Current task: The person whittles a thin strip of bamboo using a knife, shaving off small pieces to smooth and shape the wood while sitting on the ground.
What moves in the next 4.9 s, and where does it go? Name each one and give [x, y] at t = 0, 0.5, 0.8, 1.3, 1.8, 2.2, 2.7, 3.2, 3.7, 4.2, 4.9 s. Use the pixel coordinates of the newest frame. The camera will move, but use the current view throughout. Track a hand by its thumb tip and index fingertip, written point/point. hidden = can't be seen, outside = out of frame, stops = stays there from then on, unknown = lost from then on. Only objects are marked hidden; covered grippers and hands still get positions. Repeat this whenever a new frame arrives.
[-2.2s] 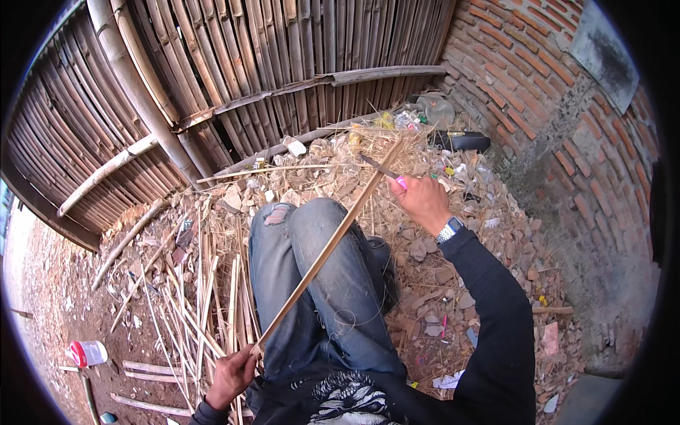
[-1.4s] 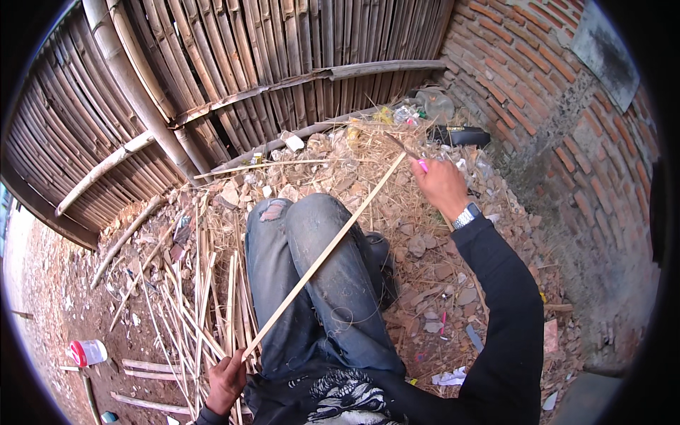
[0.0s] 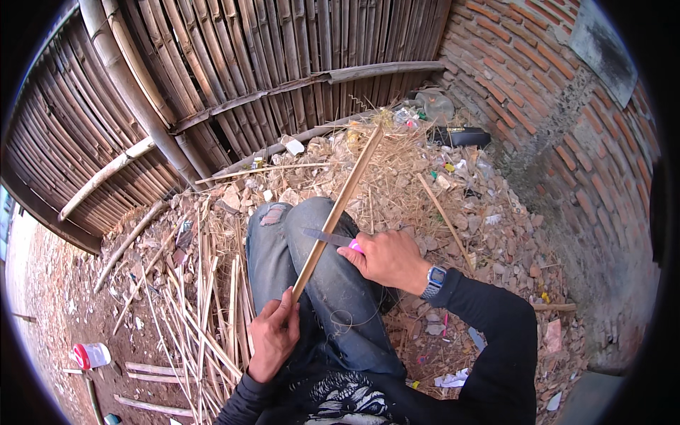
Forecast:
knife with pink handle: [342, 241] [355, 212] [389, 167] [459, 135] [359, 213] [327, 254] [323, 228] [472, 130] [331, 244] [353, 186] [343, 173]
thin bamboo strip: [324, 236] [318, 240] [318, 243] [309, 256] [310, 247] [306, 250] [306, 241] [298, 254] [317, 243] [313, 250] [304, 251]
left hand: [294, 307]/[291, 290] [283, 312]/[279, 295] [280, 316]/[277, 297] [261, 338]/[258, 323] [269, 320]/[267, 307] [267, 320]/[265, 306] [279, 311]/[274, 297] [264, 338]/[260, 329] [293, 319]/[290, 297] [289, 335]/[286, 315] [277, 330]/[275, 313]
right hand: [342, 253]/[366, 250] [353, 220]/[374, 216] [387, 173]/[405, 178] [455, 133]/[467, 153] [355, 222]/[377, 233] [329, 258]/[354, 251] [324, 236]/[351, 230] [466, 126]/[471, 146] [332, 252]/[357, 249] [350, 196]/[370, 203] [351, 173]/[357, 185]

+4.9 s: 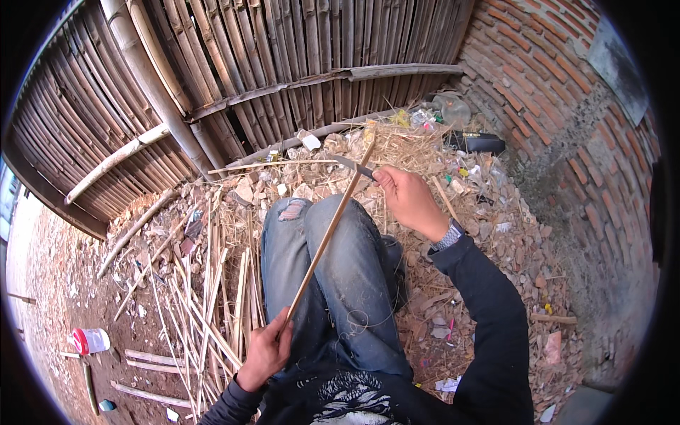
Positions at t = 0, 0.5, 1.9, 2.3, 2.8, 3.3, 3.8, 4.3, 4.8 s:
knife with pink handle: [368, 172] [324, 238] [348, 223] [350, 224] [399, 156] [401, 168] [339, 244] [379, 197] [368, 211]
thin bamboo strip: [322, 249] [328, 236] [344, 230] [346, 236] [336, 253] [350, 236] [345, 221] [355, 212] [357, 205]
left hand: [289, 327]/[288, 310] [303, 308]/[301, 289] [326, 283]/[329, 275] [317, 304]/[313, 286] [277, 357]/[281, 348] [296, 325]/[303, 326] [297, 310]/[302, 320] [314, 295]/[321, 311] [321, 284]/[321, 292]
right hand: [377, 173]/[381, 185] [337, 239]/[354, 252] [363, 214]/[376, 235] [357, 223]/[373, 242] [401, 160]/[407, 184] [392, 184]/[401, 213] [357, 229]/[369, 246] [368, 220]/[381, 243] [359, 226]/[373, 236]

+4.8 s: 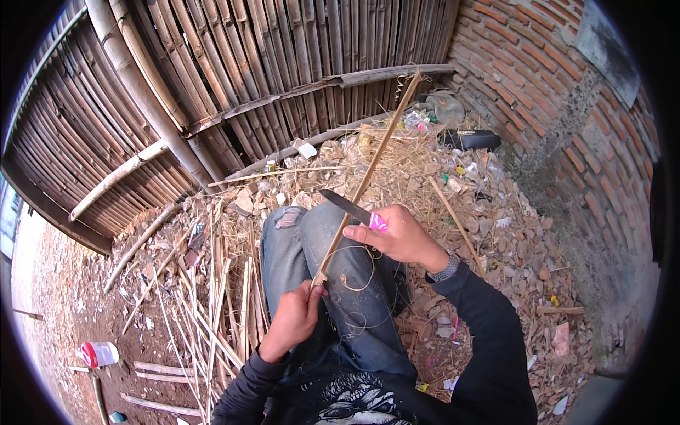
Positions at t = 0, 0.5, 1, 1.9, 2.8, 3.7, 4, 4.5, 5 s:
knife with pink handle: [361, 215] [334, 286] [364, 265] [384, 282] [359, 271] [351, 252] [411, 209] [511, 212] [528, 264]
thin bamboo strip: [352, 209] [361, 210] [364, 209] [366, 216] [359, 219] [368, 216] [340, 214] [358, 222] [368, 222]
left hand: [321, 288]/[322, 296] [327, 290]/[329, 300] [337, 287]/[342, 303] [337, 283]/[344, 300] [339, 282]/[336, 291] [339, 281]/[341, 300] [318, 285]/[323, 305] [311, 302]/[318, 322] [312, 299]/[313, 318]
right hand: [353, 230]/[369, 239] [341, 301]/[349, 297] [362, 275]/[376, 282] [360, 277]/[373, 283] [355, 274]/[371, 269] [367, 251]/[359, 247] [407, 217]/[407, 215] [502, 215]/[508, 210] [528, 263]/[518, 262]

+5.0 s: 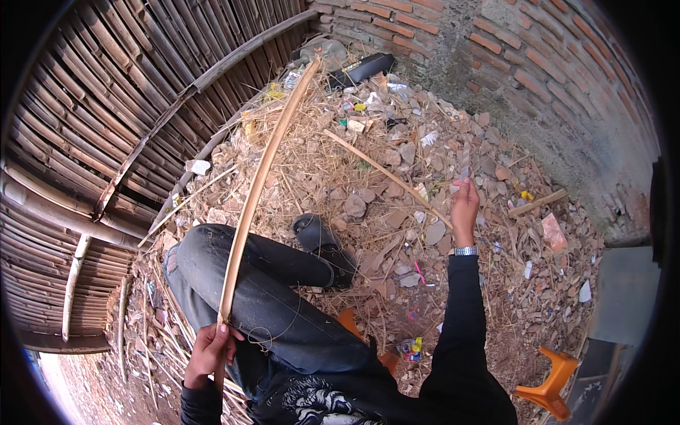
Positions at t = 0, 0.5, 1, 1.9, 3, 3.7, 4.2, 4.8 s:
knife with pink handle: [464, 178] [427, 159] [319, 144] [297, 172] [253, 270] [250, 195] [242, 283] [234, 268]
thin bamboo strip: [243, 225] [245, 230] [251, 249] [252, 260] [254, 237] [246, 235] [246, 230] [248, 235]
left hand: [222, 325]/[239, 339] [218, 327]/[230, 335] [217, 354]/[221, 364] [223, 355]/[226, 366] [233, 337]/[238, 349] [237, 319]/[242, 332] [240, 314]/[245, 329] [242, 316]/[243, 324]
right hand: [463, 178]/[452, 180] [434, 169]/[428, 182] [323, 148]/[334, 166] [302, 177]/[321, 196] [256, 272]/[282, 281] [257, 194]/[280, 208] [248, 282]/[273, 291] [227, 292]/[245, 284]

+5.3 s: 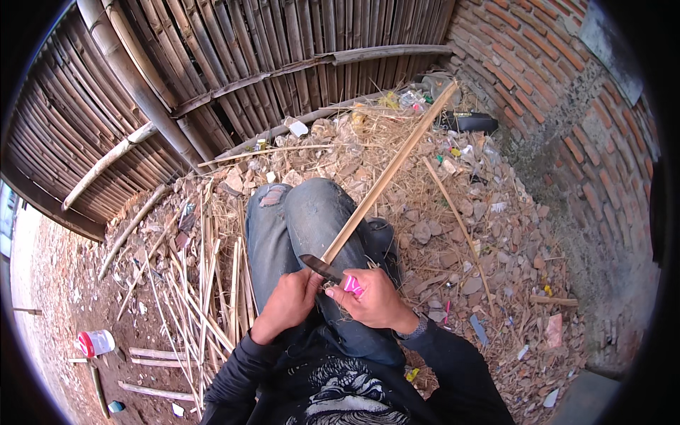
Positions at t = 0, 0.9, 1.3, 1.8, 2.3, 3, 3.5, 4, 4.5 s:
knife with pink handle: [336, 275] [388, 193] [452, 173] [465, 206] [546, 176] [455, 233] [428, 242] [418, 225] [408, 180]
thin bamboo strip: [363, 208] [371, 208] [355, 214] [364, 215] [518, 201] [464, 227] [466, 239] stops
thin bamboo strip: [234, 289] [234, 289] [234, 289] [234, 289] [234, 289] [235, 297] [239, 299] [209, 288] [215, 195]
left hand: [320, 275]/[312, 282] [315, 286]/[307, 294] [297, 298]/[292, 291] [291, 301]/[293, 276] [298, 273]/[297, 243] [244, 323]/[234, 323] [237, 322]/[233, 323] [216, 309]/[212, 307] [215, 201]/[216, 185]
right hand: [332, 288]/[343, 290] [360, 203]/[374, 210] [439, 175]/[431, 183] [448, 211]/[446, 215] [519, 174]/[512, 161] [449, 236]/[451, 239] [421, 245]/[426, 252] [416, 235]/[419, 237] [390, 180]/[387, 176]

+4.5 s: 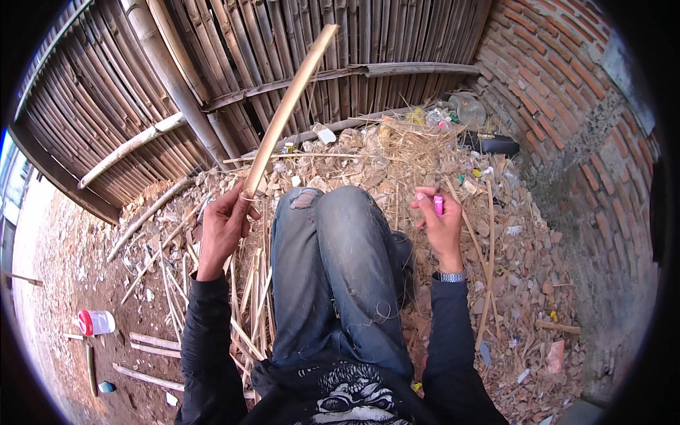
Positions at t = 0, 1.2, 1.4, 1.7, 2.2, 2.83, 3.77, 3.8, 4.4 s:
knife with pink handle: [438, 197] [402, 208] [367, 227] [362, 259] [354, 258] [457, 156] [448, 142] [453, 140] [349, 271]
thin bamboo strip: [249, 191] [333, 243] [344, 239] [352, 239] [341, 245] [334, 266] [327, 278] [326, 279] [341, 253]
left hand: [248, 198]/[250, 182] [303, 280]/[300, 284] [324, 274]/[327, 281] [343, 258]/[345, 266] [330, 273]/[337, 282] [299, 317]/[306, 324] [280, 338]/[291, 348] [278, 340]/[289, 349] [322, 285]/[334, 290]
right hand: [421, 195]/[418, 191] [390, 204]/[390, 214] [378, 237]/[385, 246] [361, 264]/[382, 272] [353, 264]/[379, 267] [457, 155]/[459, 173] [447, 144]/[452, 167] [448, 142]/[453, 165] [349, 277]/[379, 281]

